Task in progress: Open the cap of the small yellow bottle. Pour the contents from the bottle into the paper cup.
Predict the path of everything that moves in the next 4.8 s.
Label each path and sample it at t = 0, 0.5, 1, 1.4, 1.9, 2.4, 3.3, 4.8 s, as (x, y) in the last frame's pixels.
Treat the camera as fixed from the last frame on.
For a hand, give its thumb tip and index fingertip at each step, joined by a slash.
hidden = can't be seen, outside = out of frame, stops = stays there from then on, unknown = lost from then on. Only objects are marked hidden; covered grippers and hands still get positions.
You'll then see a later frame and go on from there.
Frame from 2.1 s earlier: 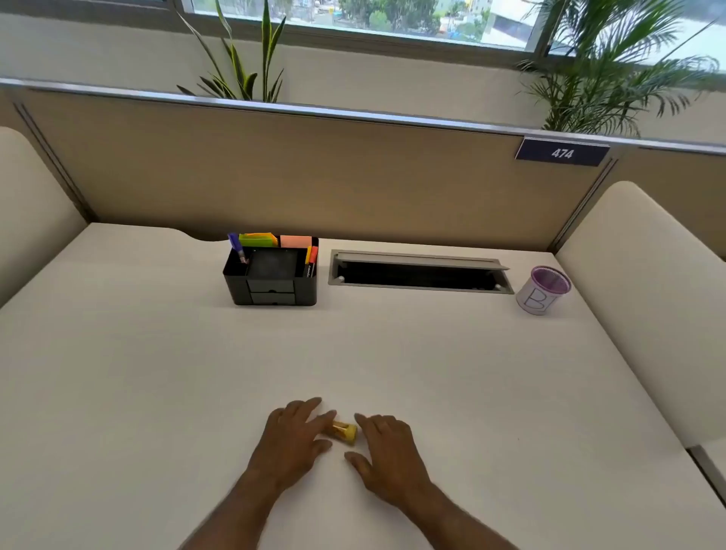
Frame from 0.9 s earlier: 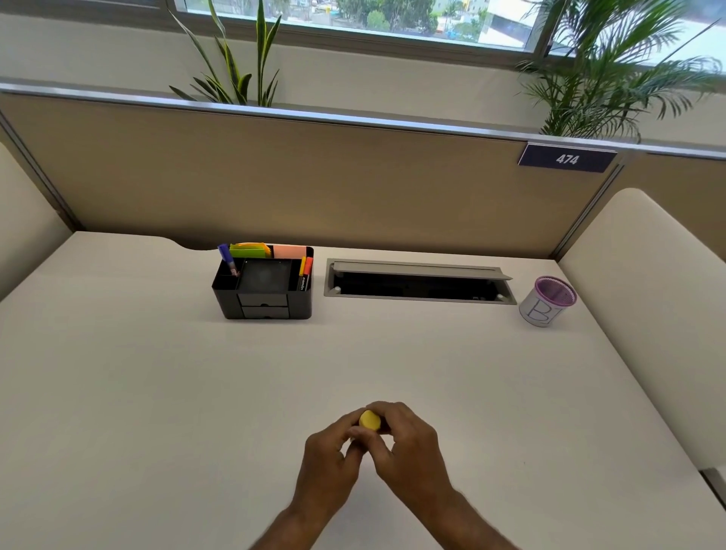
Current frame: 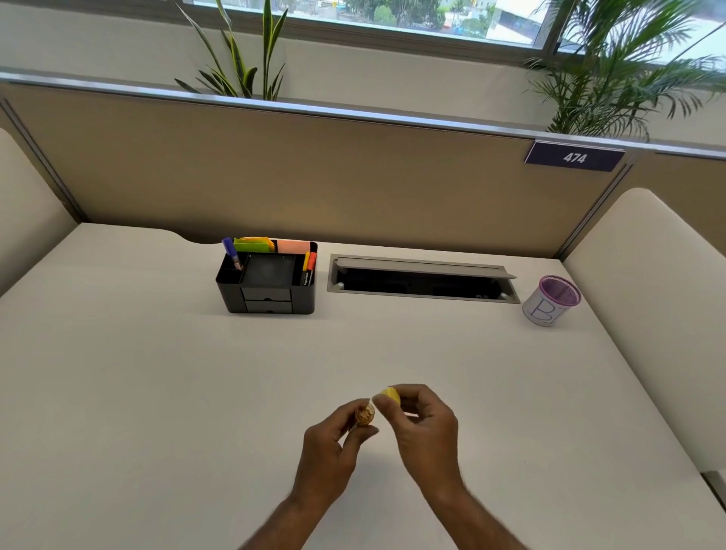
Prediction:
small clear yellow bottle: (363, 417) (354, 414) (352, 421) (361, 420) (429, 393) (529, 331) (569, 284) (569, 281)
yellow bottle cap: (390, 396) (399, 408) (378, 433) (382, 433) hidden hidden hidden hidden
left hand: (370, 428)/(372, 401) (364, 426)/(360, 401) (363, 435)/(360, 413) (373, 432)/(371, 411) (443, 408)/(438, 382) (472, 376)/(444, 351) (486, 376)/(464, 338) (486, 377)/(465, 338)
right hand: (379, 398)/(387, 395) (385, 418)/(397, 397) (360, 450)/(379, 435) (366, 445)/(382, 407) (420, 409)/(427, 390) (523, 336)/(534, 324) (572, 280)/(580, 269) (572, 277)/(593, 258)

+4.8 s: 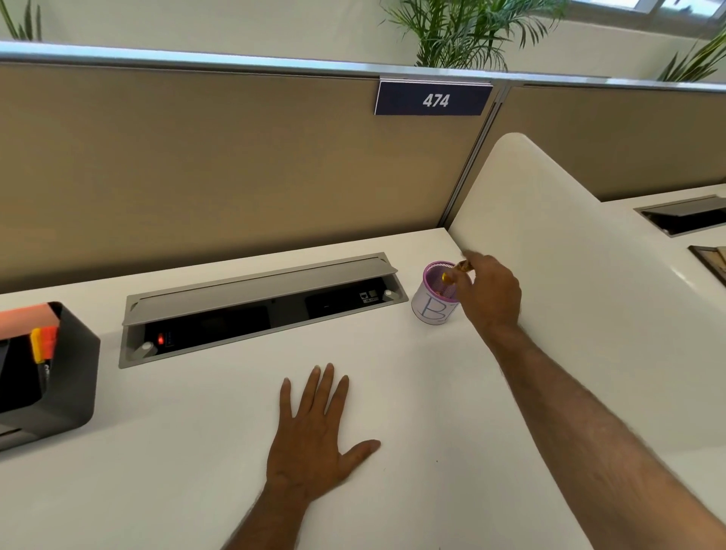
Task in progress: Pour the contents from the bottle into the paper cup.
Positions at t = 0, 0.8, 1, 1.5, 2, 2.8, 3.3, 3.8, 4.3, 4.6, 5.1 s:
small clear yellow bottle: (455, 273) (457, 271) (460, 268) (444, 290) (448, 272) (449, 266) (444, 269) (449, 262) (447, 263) stops
left hand: (374, 440)/(343, 381) (375, 438)/(342, 380) (383, 404)/(348, 357) (458, 297)/(449, 278) (452, 277)/(451, 260) (442, 270)/(443, 258) (442, 273)/(441, 256) (452, 271)/(444, 257) (444, 269)/(440, 258) (435, 274)/(431, 256) (439, 277)/(448, 231)
right hand: (457, 269)/(477, 238) (459, 263)/(472, 253) (476, 256)/(479, 263) (449, 292)/(440, 296) (452, 282)/(459, 264) (449, 275)/(456, 266) (459, 281)/(459, 273) (449, 266)/(452, 262) (445, 268)/(453, 259) (453, 271)/(460, 269) (458, 278)/(460, 274)

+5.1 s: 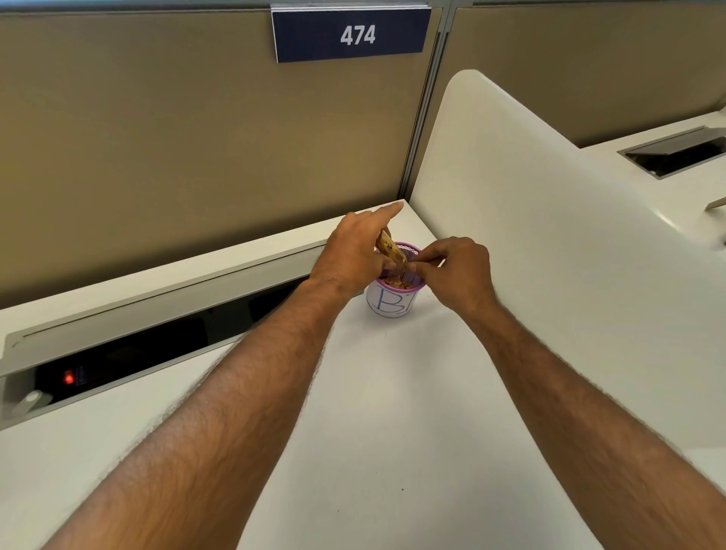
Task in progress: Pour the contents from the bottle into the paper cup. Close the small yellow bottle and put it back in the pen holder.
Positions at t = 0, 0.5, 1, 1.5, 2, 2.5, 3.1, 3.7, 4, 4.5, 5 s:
small clear yellow bottle: (390, 247) (406, 248) (401, 248) (398, 252) (402, 250) (406, 244) (401, 244) (358, 269) (244, 423) outside outside
left hand: (390, 264)/(393, 206) (407, 268)/(389, 189) (402, 263)/(385, 191) (401, 262)/(383, 195) (406, 265)/(384, 200) (405, 260)/(392, 196) (408, 253)/(382, 194) (328, 280)/(344, 265) (288, 423)/(275, 388) outside outside
right hand: (412, 262)/(415, 257) (429, 264)/(421, 237) (422, 281)/(412, 222) (424, 276)/(415, 213) (427, 276)/(444, 198) (424, 281)/(425, 215) (415, 280)/(439, 222) (363, 276)/(376, 250) (185, 430)/(255, 380) outside outside

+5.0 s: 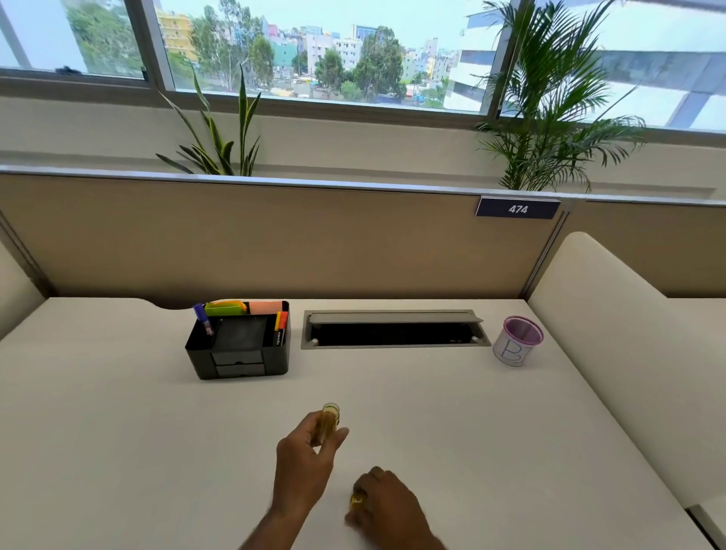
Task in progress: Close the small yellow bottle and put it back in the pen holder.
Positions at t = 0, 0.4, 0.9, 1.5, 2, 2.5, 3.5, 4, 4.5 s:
small clear yellow bottle: (327, 423) (334, 429) (345, 439) (354, 441) (349, 450) (341, 451) (214, 324) hidden hidden
yellow bottle cap: (357, 499) (374, 429) (360, 427) (364, 431) (360, 440) (350, 443) (217, 312) (195, 329) hidden
left hand: (346, 431)/(339, 423) (353, 439)/(344, 424) (365, 445)/(360, 431) (374, 447)/(369, 436) (370, 449)/(368, 439) (363, 456)/(357, 440) (262, 455)/(239, 435) (260, 452)/(241, 423) (260, 448)/(241, 419)
right hand: (347, 511)/(354, 485) (368, 438)/(375, 419) (356, 437)/(353, 406) (360, 435)/(345, 411) (359, 440)/(346, 420) (349, 441)/(336, 422) (214, 318)/(219, 309) (191, 339)/(206, 336) (180, 345)/(202, 339)

